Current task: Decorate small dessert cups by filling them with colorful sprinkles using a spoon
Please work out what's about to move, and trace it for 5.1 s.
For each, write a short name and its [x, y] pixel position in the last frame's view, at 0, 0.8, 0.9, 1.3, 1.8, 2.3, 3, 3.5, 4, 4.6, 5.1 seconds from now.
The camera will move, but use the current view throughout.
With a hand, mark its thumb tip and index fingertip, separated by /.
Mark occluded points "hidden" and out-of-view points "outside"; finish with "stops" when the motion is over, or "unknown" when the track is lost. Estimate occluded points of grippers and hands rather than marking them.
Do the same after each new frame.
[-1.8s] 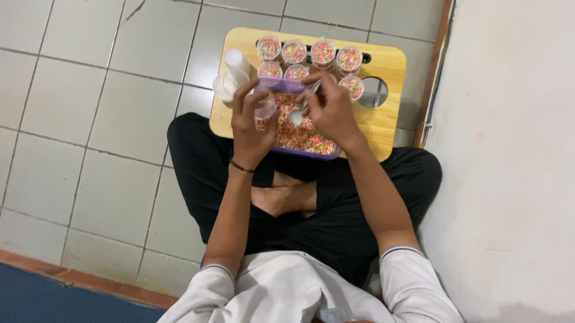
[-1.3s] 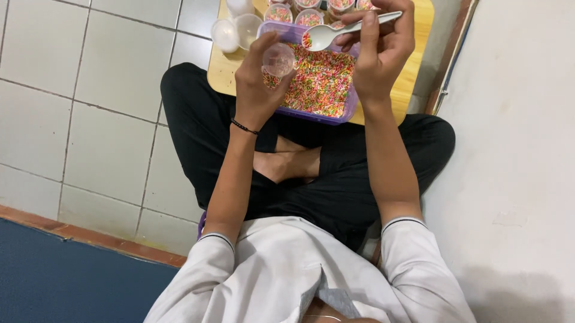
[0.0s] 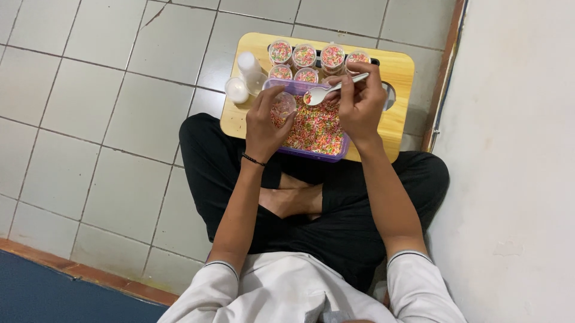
white plastic spoon: [333, 88] [313, 110] [312, 110] [327, 93] [319, 92] [312, 107] [325, 88] [313, 107] [336, 84] [319, 94] [317, 101]
right hand: [346, 76]/[347, 66] [309, 104]/[303, 99] [306, 107]/[301, 101] [340, 80]/[338, 75] [331, 90]/[328, 88] [313, 98]/[307, 92] [343, 87]/[340, 83] [311, 97]/[305, 95] [351, 75]/[350, 72] [322, 88]/[316, 88] [325, 90]/[321, 83]

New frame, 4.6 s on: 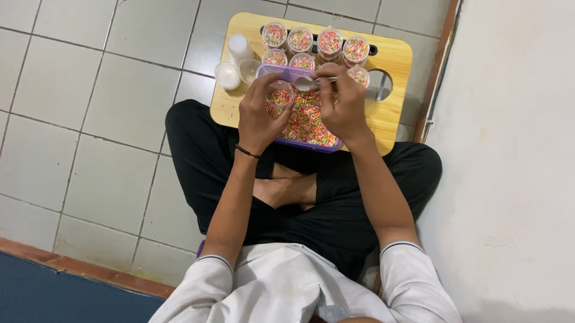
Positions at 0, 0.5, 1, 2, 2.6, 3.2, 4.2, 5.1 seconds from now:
white plastic spoon: [319, 82] [316, 88] [326, 73] [313, 87] [327, 76] [307, 91] [329, 71] [308, 93]
right hand: [323, 75]/[316, 75] [325, 77]/[320, 69] [347, 70]/[343, 64] [320, 75]/[315, 67] [341, 76]/[346, 67] [306, 82]/[301, 82] [347, 71]/[345, 65] [309, 84]/[302, 81]

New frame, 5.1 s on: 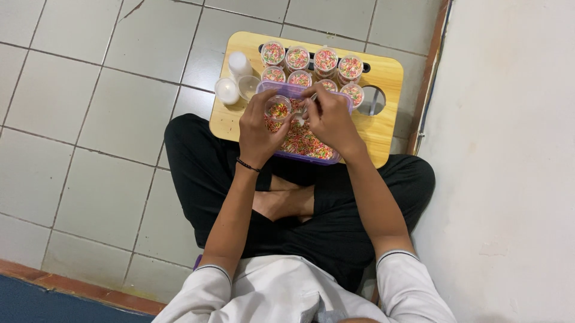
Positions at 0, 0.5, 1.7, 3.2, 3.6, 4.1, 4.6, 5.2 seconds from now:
white plastic spoon: [307, 109] [328, 89] [312, 98] [303, 118] [300, 119] [292, 107] [293, 103] [295, 112]
left hand: [291, 116]/[278, 90] [291, 116]/[278, 93] [292, 117]/[277, 90] [288, 112]/[272, 93] [288, 111]/[271, 92] [284, 109]/[267, 89] stops
right hand: [308, 100]/[301, 98] [346, 81]/[341, 76] [314, 92]/[309, 92] [305, 109]/[302, 107] [299, 120]/[301, 119] [291, 99]/[285, 101] [288, 103]/[284, 105] [293, 115]/[288, 115]

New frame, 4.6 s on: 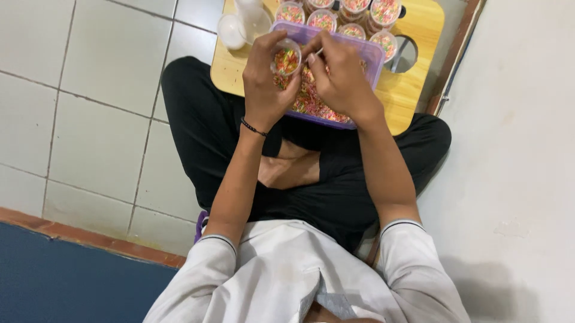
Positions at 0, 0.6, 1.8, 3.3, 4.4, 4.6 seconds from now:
white plastic spoon: [315, 55] [316, 67] [326, 71] [348, 50] [357, 40] [353, 47]
small clear plastic cup: [285, 57] [284, 53] [286, 55] [299, 66] stops
left hand: [299, 61]/[286, 33] [301, 59]/[285, 28] [303, 61]/[289, 32] [316, 78]/[301, 33] stops
right hand: [309, 54]/[303, 57] [313, 69]/[307, 69] [324, 65]/[316, 58] [362, 41]/[355, 37] [385, 45]/[373, 36] [372, 37]/[362, 30]

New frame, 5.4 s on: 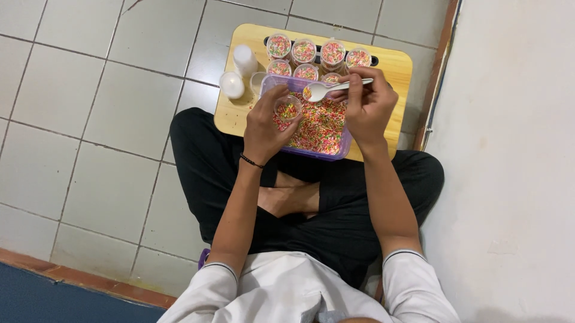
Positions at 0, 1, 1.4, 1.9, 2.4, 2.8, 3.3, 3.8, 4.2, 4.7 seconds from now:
white plastic spoon: [335, 88] [320, 101] [328, 94] [315, 106] [334, 87] [330, 86] [315, 110] [324, 92] [318, 104] [330, 93]
right hand: [354, 75]/[348, 73] [325, 89]/[321, 90] [348, 87]/[340, 83] [311, 98]/[310, 95] [350, 78]/[343, 76] [350, 83]/[341, 80] [316, 96]/[311, 96] [339, 88]/[331, 87] [318, 93]/[315, 93] [344, 79]/[338, 78]

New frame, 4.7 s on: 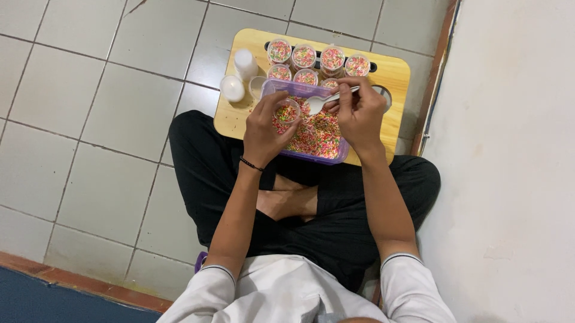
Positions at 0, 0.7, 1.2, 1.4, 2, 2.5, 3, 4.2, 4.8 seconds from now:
white plastic spoon: [330, 98] [330, 95] [326, 98] [329, 97] [322, 107] [315, 119] [333, 98] [315, 114] [338, 92]
left hand: [300, 119]/[289, 94] [303, 120]/[292, 95] [301, 119]/[289, 110] [301, 119]/[288, 112] [302, 117]/[290, 100] stops
right hand: [343, 85]/[338, 84] [344, 87]/[338, 84] [338, 91]/[333, 89] [338, 89]/[334, 86] [321, 98]/[319, 98] [315, 103]/[313, 105] [349, 85]/[342, 84] [309, 108]/[308, 109] [358, 85]/[349, 81]

